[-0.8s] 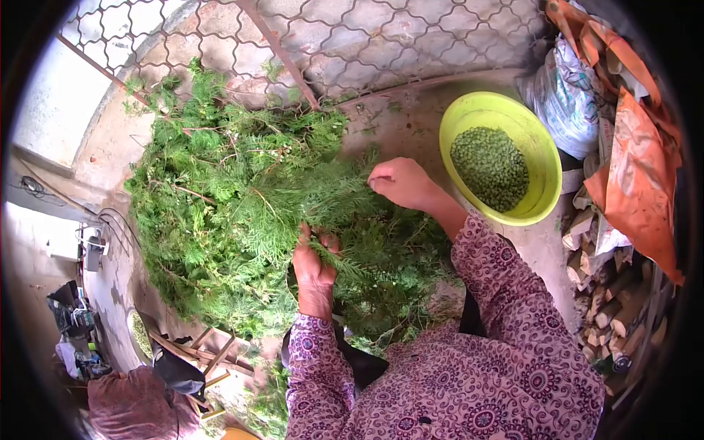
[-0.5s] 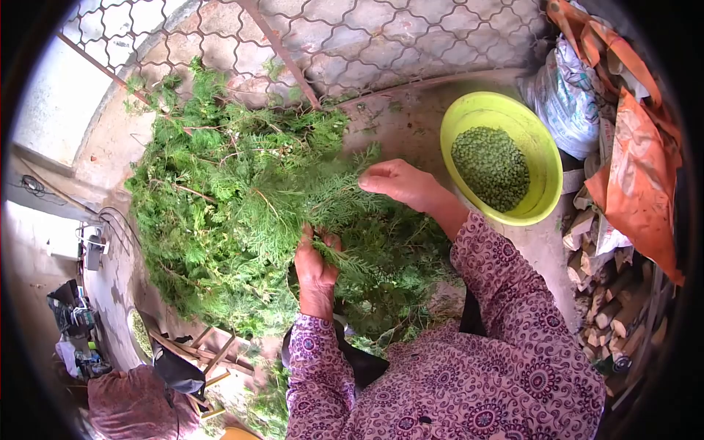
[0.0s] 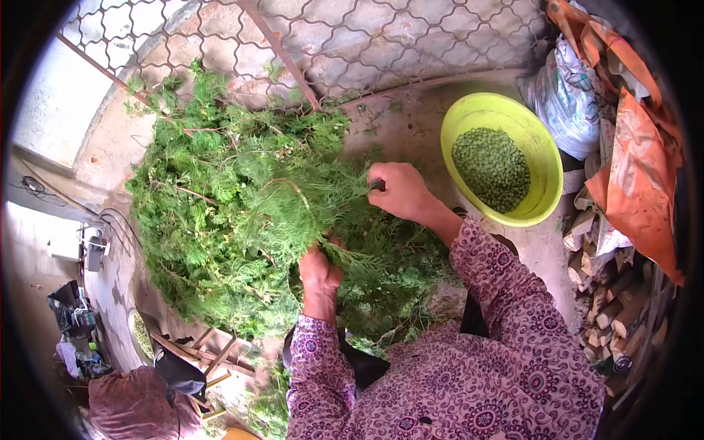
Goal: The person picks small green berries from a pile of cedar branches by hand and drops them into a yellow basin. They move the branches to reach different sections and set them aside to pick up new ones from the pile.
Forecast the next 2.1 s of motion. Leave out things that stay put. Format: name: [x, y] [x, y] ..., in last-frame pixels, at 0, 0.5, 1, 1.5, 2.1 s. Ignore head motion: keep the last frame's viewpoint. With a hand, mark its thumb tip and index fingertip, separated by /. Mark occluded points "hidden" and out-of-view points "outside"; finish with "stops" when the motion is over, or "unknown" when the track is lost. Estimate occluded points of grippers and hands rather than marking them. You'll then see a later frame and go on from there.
leafy green cedar branch: [310, 203] [290, 211] [332, 191] [332, 196] [336, 190]
left hand: [311, 226]/[319, 229] [289, 234]/[297, 230] [333, 218]/[347, 212] [360, 231]/[369, 219] [374, 238]/[375, 232]
right hand: [373, 191]/[374, 183] [438, 142]/[441, 134] [345, 215]/[350, 212] [354, 184]/[351, 192] [351, 190]/[344, 195]

